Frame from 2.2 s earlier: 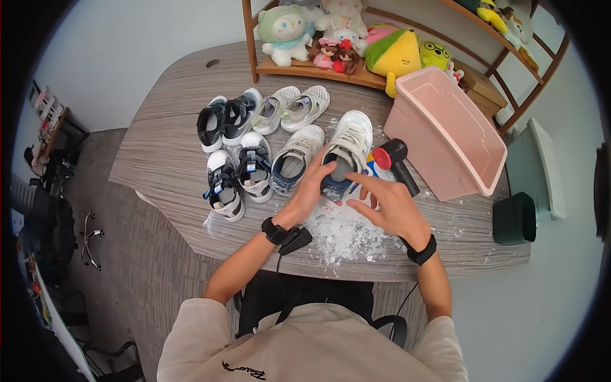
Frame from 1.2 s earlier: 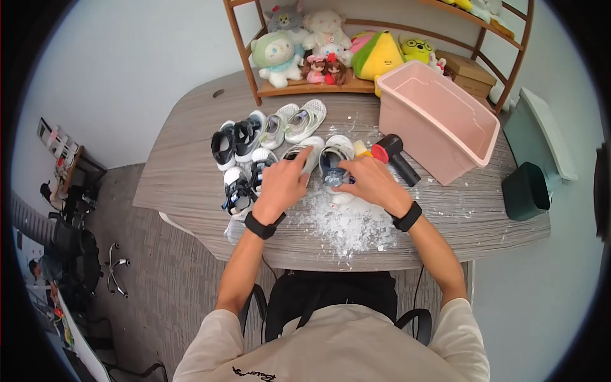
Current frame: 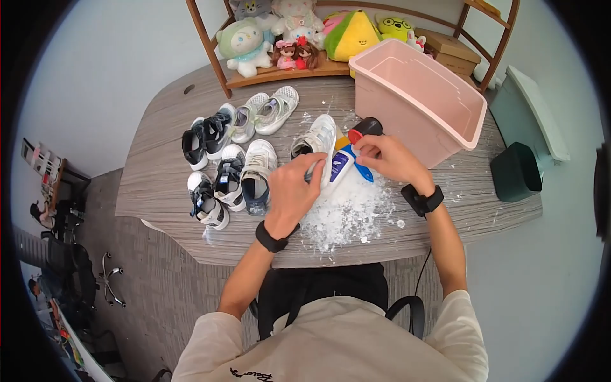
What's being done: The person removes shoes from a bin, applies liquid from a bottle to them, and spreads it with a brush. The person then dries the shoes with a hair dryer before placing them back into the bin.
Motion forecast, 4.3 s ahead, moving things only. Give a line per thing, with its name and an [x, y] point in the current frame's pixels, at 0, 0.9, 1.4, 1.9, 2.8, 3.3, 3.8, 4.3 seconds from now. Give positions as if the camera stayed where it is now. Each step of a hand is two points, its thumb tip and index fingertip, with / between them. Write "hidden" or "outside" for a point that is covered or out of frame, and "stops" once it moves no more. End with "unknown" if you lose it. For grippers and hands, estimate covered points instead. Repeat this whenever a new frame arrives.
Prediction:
white sneaker with navy lining: [314, 149] [313, 141] [310, 136] [307, 139] [314, 145] [314, 144] [316, 149] [317, 151]
white bottle with blue label: [338, 169] [338, 169] [338, 169] [338, 169] [344, 171] [366, 136] [368, 131] [371, 129]
left hand: [321, 162]/[323, 157] [324, 164]/[328, 143] [325, 167]/[327, 153] [325, 177]/[321, 165] [326, 180]/[320, 178] [327, 179]/[319, 177] [327, 181]/[317, 185] [327, 183]/[318, 186]
right hand: [360, 163]/[358, 152] [362, 164]/[367, 157] [351, 167]/[356, 155] [339, 182]/[356, 167] [346, 187]/[354, 175] [356, 148]/[357, 134] [360, 142]/[365, 134] [366, 137]/[367, 127]

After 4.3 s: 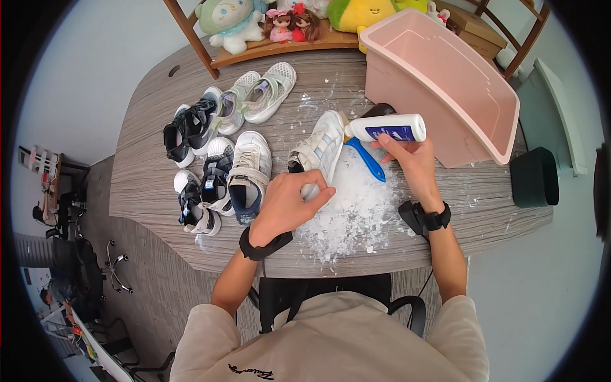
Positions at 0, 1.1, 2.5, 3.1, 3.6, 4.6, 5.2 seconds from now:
white bottle with blue label: [388, 129] [376, 139] [371, 148] [371, 147] [372, 151] [372, 160] [373, 167]
left hand: [329, 192]/[318, 195] [335, 195]/[321, 141] [326, 180]/[310, 133] [325, 183]/[308, 134] unknown
right hand: [381, 137]/[382, 121] [372, 149]/[370, 127] [367, 158]/[367, 133] [366, 158]/[367, 136] [366, 161]/[369, 141] [366, 171]/[366, 149] [366, 183]/[366, 161]

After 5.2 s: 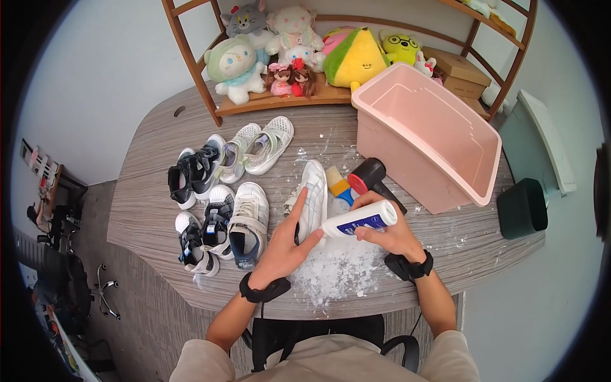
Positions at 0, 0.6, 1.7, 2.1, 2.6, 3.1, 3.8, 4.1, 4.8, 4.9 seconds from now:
white sneaker with navy lining: [311, 201] [311, 202] [326, 215] [319, 217] [319, 232] stops
white bottle with blue label: [361, 220] [352, 235] [388, 204] [365, 222] [363, 231] [372, 194] [366, 191] [368, 195] [367, 202] [369, 196]
left hand: [320, 235]/[305, 190] [318, 231]/[303, 189] [302, 243]/[328, 236] [297, 236]/[305, 237] [319, 234]/[315, 210] [319, 237]/[313, 233] [319, 236]/[314, 234] [317, 233]/[312, 231] stops
right hand: [354, 233]/[355, 214] [349, 251]/[346, 229] [399, 184]/[367, 183] [367, 207]/[345, 206] [364, 226]/[339, 212] [376, 188]/[361, 186] [368, 196]/[361, 175] [369, 199]/[360, 180] [369, 206]/[358, 191] [371, 201]/[360, 186]

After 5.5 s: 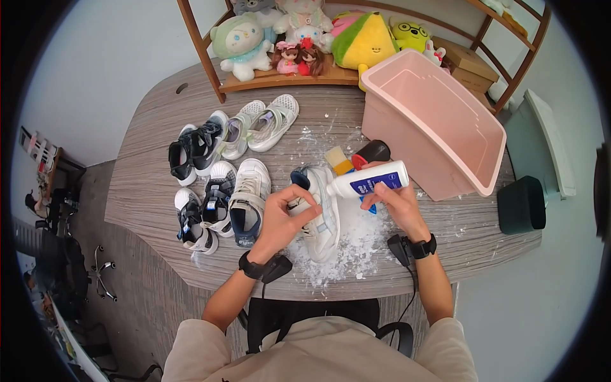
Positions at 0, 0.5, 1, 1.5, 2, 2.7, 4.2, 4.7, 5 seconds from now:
white bottle with blue label: [370, 180] [370, 194] [368, 202] [363, 181] [363, 183] [361, 183] [367, 182] [366, 178] [360, 174]
right hand: [374, 185]/[366, 167] [373, 192]/[363, 179] [369, 200]/[358, 183] [363, 190]/[358, 165] [361, 195]/[355, 170] [358, 194]/[355, 167] [371, 178]/[369, 183] [375, 171]/[372, 182] [366, 179]/[364, 183]

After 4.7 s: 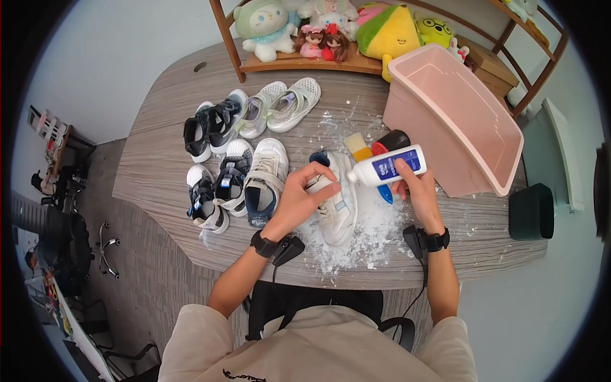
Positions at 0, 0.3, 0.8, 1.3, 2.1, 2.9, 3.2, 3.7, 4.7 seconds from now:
white bottle with blue label: [388, 166] [383, 163] [384, 165] [395, 178] [380, 203] [363, 190] stops
black and red hair dryer: [393, 142] [393, 142] [393, 142] [393, 142] [393, 142] [393, 142] [393, 154] [394, 152] [369, 160]
right hand: [397, 160]/[392, 171] [387, 167]/[384, 171] [385, 169]/[383, 166] [395, 166]/[393, 171] [372, 201]/[374, 203] [387, 185]/[392, 178] [400, 172]/[409, 164] [404, 173]/[412, 160] [381, 176]/[386, 162]

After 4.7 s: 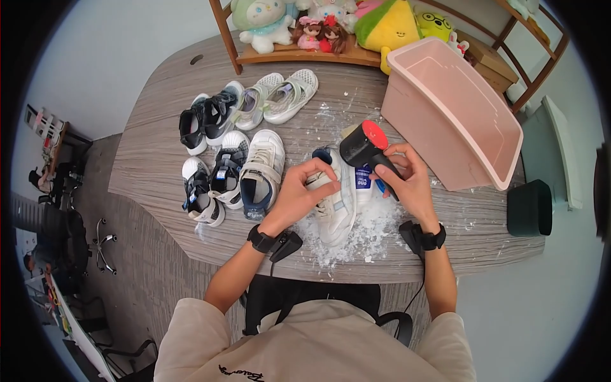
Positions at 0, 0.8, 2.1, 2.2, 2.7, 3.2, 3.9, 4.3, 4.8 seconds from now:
white sneaker with navy lining: [334, 196] [334, 193] [329, 181] [330, 180] [330, 179] [330, 175] [329, 172] [336, 170] [339, 170]
black and red hair dryer: [368, 150] [374, 147] [368, 153] [366, 155] [362, 155] [367, 153] [370, 154] [376, 158] [401, 168]
left hand: [337, 189]/[333, 182] [334, 185]/[331, 179] [325, 168]/[321, 162] [325, 168]/[320, 163] [324, 169]/[320, 163] [322, 166]/[320, 156] [322, 166]/[319, 144] [340, 195]/[339, 151] [306, 180]/[348, 161]
right hand: [379, 168]/[385, 154] [377, 172]/[387, 150] [378, 176]/[387, 156] [377, 179]/[385, 157] [374, 180]/[383, 155] [386, 176]/[392, 152] [395, 176]/[398, 153] stops

